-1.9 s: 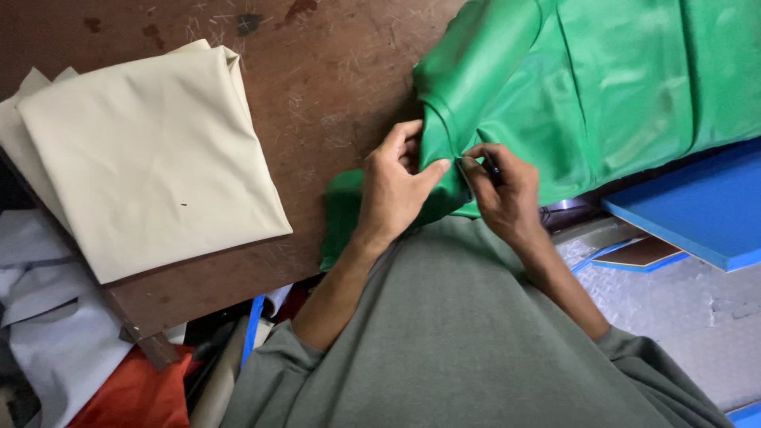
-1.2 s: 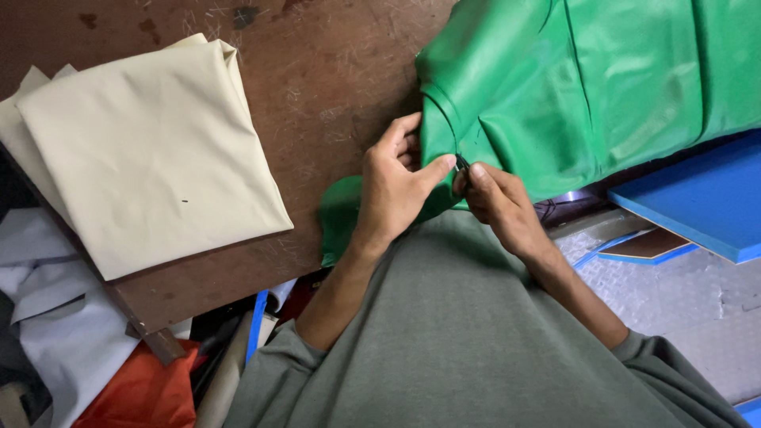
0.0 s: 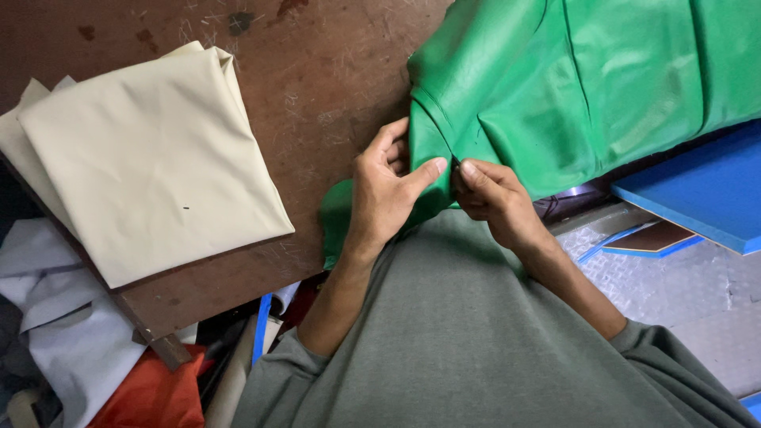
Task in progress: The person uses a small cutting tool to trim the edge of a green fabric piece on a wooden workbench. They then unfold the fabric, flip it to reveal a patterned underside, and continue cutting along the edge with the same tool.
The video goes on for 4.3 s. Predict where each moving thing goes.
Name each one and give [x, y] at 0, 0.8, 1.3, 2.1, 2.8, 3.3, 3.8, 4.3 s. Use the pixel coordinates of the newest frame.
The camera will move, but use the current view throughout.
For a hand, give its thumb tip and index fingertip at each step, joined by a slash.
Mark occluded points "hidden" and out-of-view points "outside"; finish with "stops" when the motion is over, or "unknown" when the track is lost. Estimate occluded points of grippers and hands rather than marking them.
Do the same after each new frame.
small black thread snips: [460, 174] [484, 171] [492, 166] [463, 177] [466, 178] [503, 164] [482, 184] [469, 175]
left hand: [440, 159]/[420, 117] [438, 165]/[418, 118] [433, 168]/[415, 116] [448, 174]/[428, 123] [445, 176]/[423, 125] [438, 182]/[422, 129] [449, 168]/[434, 131] [455, 168]/[437, 131]
right hand: [469, 163]/[475, 192] [450, 161]/[452, 153] [472, 158]/[479, 150] [478, 167]/[463, 198] [480, 170]/[468, 197] [469, 152]/[473, 151] [494, 173]/[473, 178] [484, 169]/[469, 190]

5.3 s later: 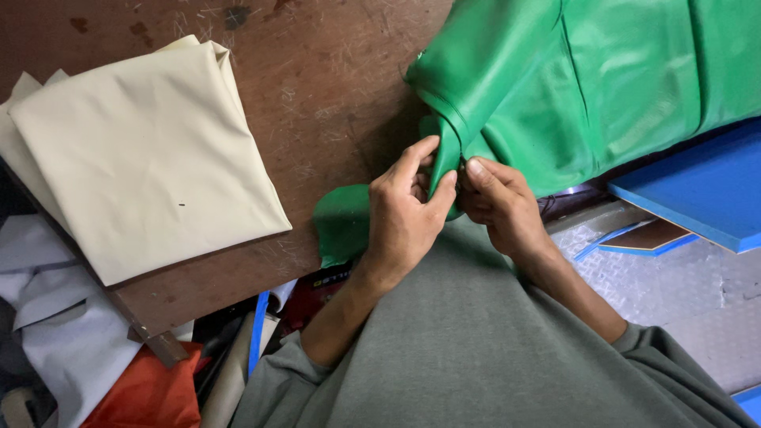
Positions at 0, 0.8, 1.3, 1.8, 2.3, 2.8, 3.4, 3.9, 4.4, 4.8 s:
small black thread snips: [467, 176] [499, 159] [511, 177] [497, 172] [503, 164] [461, 178] [457, 178] [452, 178] stops
left hand: [454, 173]/[438, 135] [440, 175]/[434, 137] [449, 140]/[449, 132] [453, 147]/[444, 122] [441, 144]/[432, 118] [444, 147]/[436, 124] [436, 146]/[429, 121] [429, 145]/[418, 132] [432, 149]/[421, 134] [435, 152]/[425, 137]
right hand: [479, 161]/[479, 192] [471, 151]/[478, 148] [486, 163]/[492, 159] [462, 163]/[476, 147] [484, 165]/[476, 161] [474, 168]/[455, 201] [470, 166]/[450, 199] [462, 168]/[447, 203] [463, 165]/[447, 198] [462, 168]/[461, 201]

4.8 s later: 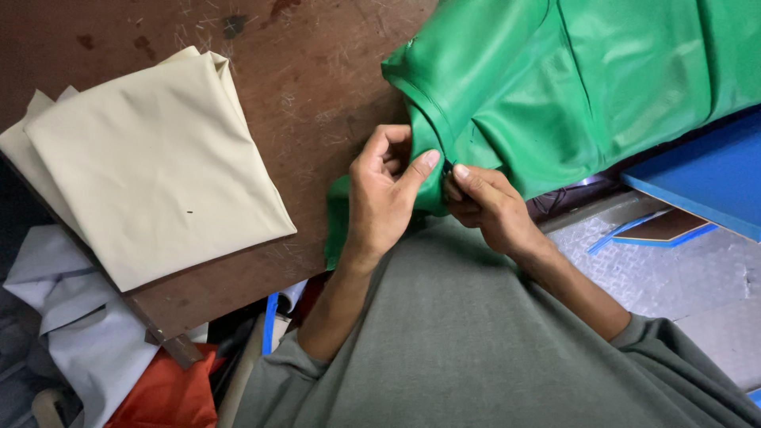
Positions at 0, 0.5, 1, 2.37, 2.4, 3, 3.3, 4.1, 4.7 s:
small black thread snips: [453, 180] [485, 172] hidden [456, 176] [456, 176] [453, 179] stops
left hand: [434, 152]/[424, 138] [435, 153]/[424, 136] [433, 157]/[422, 134] [440, 164]/[430, 141] [441, 165]/[431, 141] [437, 169]/[429, 146] stops
right hand: [463, 167]/[464, 200] [450, 162]/[455, 153] [479, 177]/[470, 167] [467, 171]/[459, 198] [467, 170]/[459, 198] [465, 168]/[463, 200] [467, 170]/[471, 200] [465, 172]/[454, 200] [462, 170]/[455, 198]

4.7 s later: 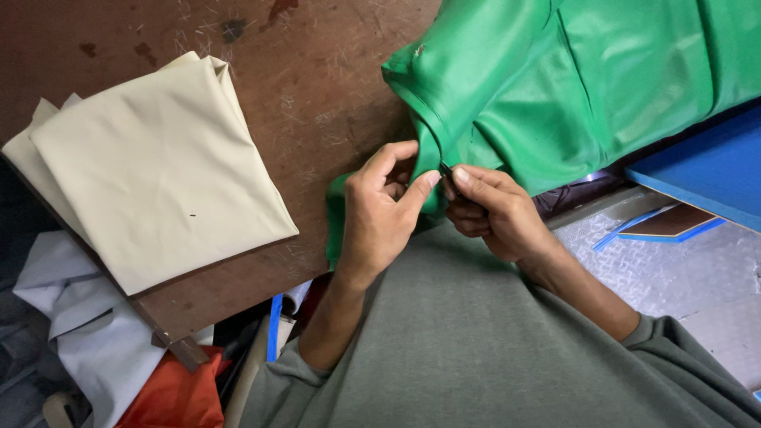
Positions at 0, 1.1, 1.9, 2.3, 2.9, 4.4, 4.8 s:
small black thread snips: [451, 182] [487, 169] [503, 170] [495, 167] [463, 180] [453, 182] [452, 182]
left hand: [437, 171]/[424, 147] [437, 179]/[427, 154] [458, 155]/[448, 153] [445, 156]/[435, 149] [440, 162]/[430, 151] [434, 170]/[427, 159] [436, 171]/[429, 160]
right hand: [462, 169]/[456, 197] [459, 158]/[467, 152] [466, 161]/[477, 146] [466, 154]/[476, 148] [477, 178]/[457, 205] [468, 172]/[456, 204] [465, 172]/[458, 205]

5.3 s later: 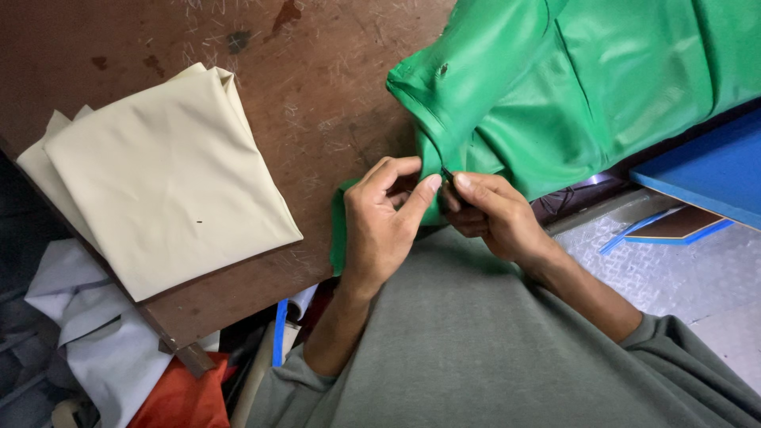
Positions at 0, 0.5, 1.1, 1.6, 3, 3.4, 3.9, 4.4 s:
small black thread snips: [452, 185] [452, 185] [453, 185] [456, 186] [450, 189] [498, 170] [505, 161] [497, 164]
left hand: [436, 177]/[429, 168] [437, 180]/[427, 172] [438, 184]/[429, 174] [438, 186]/[428, 161] [433, 187]/[426, 170] [434, 194]/[427, 179] [455, 183]/[424, 139] [429, 167]/[419, 153]
right hand: [466, 176]/[461, 209] [462, 172]/[463, 204] [466, 173]/[462, 205] [471, 177]/[459, 210] [463, 174]/[467, 209] [453, 169]/[463, 159] [469, 154]/[474, 159] [471, 152]/[476, 151]

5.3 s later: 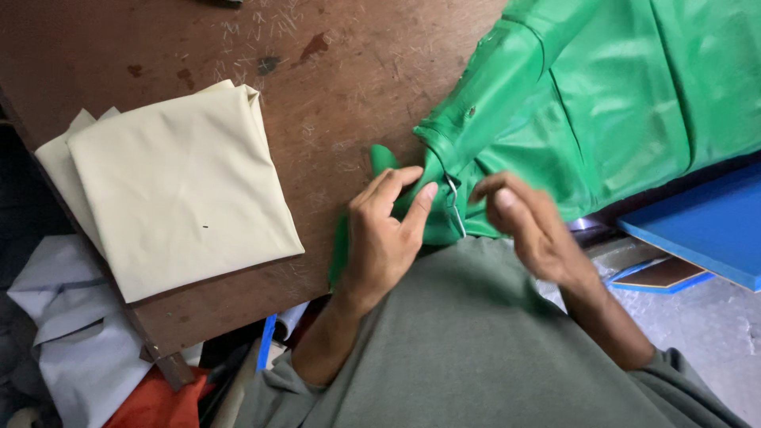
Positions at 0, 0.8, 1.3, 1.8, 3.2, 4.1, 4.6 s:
small black thread snips: hidden [475, 207] [476, 206] [471, 207] [463, 206] [510, 193] [511, 189]
left hand: [432, 185]/[420, 171] [457, 199]/[443, 187] [459, 203]/[446, 191] [454, 204]/[441, 192] [449, 212]/[439, 201] [433, 200]/[423, 189] [452, 184]/[444, 177]
right hand: [499, 193]/[473, 202] [493, 199]/[464, 217] [494, 199]/[472, 219] [488, 198]/[475, 225] [478, 198]/[473, 228] [476, 186]/[478, 184] [477, 184]/[481, 182]

